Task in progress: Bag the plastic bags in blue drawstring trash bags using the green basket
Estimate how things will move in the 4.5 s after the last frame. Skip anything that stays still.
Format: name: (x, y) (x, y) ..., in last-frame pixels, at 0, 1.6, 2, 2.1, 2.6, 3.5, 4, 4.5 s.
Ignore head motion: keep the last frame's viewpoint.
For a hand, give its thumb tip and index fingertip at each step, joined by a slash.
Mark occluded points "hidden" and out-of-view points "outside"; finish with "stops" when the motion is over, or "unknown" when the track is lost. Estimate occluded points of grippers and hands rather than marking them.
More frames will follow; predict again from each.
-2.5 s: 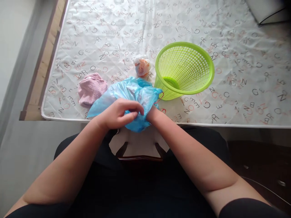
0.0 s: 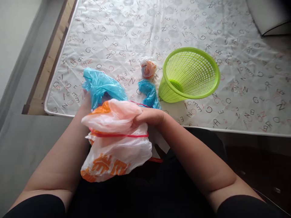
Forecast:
light blue drawstring trash bag: hidden (113, 92) (116, 81) (122, 80) stops
white and orange plastic bag: (116, 140) (130, 58) (107, 54) stops
pink cloth: (102, 88) (102, 88) (102, 88) (102, 88) (102, 88) (103, 87) (149, 80) (275, 63)
right hand: (129, 126)/(115, 119) (142, 86)/(142, 84) (149, 97)/(147, 96) (151, 107)/(151, 103) (157, 105)/(154, 106) (150, 98)/(147, 95) (171, 81)/(162, 71) (199, 72)/(201, 65)

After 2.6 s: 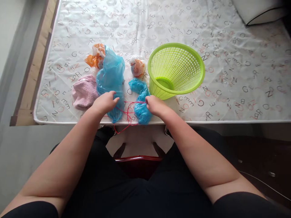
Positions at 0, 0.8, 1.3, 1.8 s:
pink cloth: (85, 92) (90, 91) (132, 81) (251, 52)
left hand: (122, 100)/(120, 97) (99, 92)/(94, 94) unknown
right hand: (148, 104)/(145, 105) (139, 97)/(136, 95) (151, 79)/(141, 70) (182, 68)/(183, 61)

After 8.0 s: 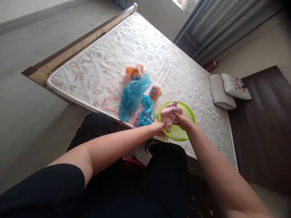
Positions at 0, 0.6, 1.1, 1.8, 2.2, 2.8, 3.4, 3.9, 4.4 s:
blue drawstring trash bag: (146, 111) (146, 111) (154, 113) (166, 116) (182, 123) (163, 116) (173, 130) (183, 132) (181, 140)
pink cloth: (171, 115) (122, 73) (116, 84) stops
green mesh basket: (177, 122) hidden hidden (190, 124) stops
right hand: (170, 111)/(166, 110) (131, 77)/(137, 76) unknown

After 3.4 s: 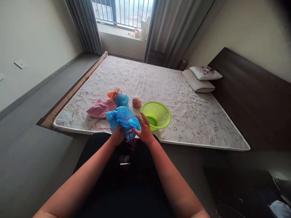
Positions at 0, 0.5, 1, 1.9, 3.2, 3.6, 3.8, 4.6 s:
blue drawstring trash bag: (123, 121) (130, 120) (129, 125) (136, 130) (149, 122) (163, 117) (170, 110) (184, 109)
left hand: (126, 124)/(129, 119) (125, 122)/(125, 120) (126, 120)/(125, 122) (134, 125)/(133, 125) (126, 112)/(129, 113) (131, 105)/(134, 104) (155, 128)/(150, 129) (140, 87)/(140, 87)
right hand: (133, 129)/(135, 115) (144, 122)/(144, 121) (141, 133)/(140, 132) (129, 128)/(134, 123) (167, 107)/(167, 110) (181, 96)/(180, 97) (191, 87)/(187, 89) (192, 90)/(193, 95)

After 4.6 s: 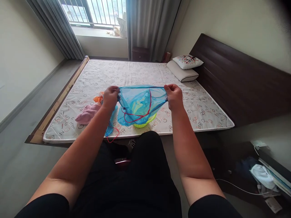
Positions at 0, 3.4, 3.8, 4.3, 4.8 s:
blue drawstring trash bag: (140, 105) (137, 115) (128, 119) (126, 121) (125, 125)
left hand: (118, 89)/(118, 88) (119, 113)/(120, 113) (113, 116)/(114, 116) (106, 121)/(109, 120) unknown
right hand: (163, 84)/(166, 88) (150, 116)/(151, 115) (144, 119)/(145, 119) (144, 119)/(146, 118) (142, 122)/(145, 121)

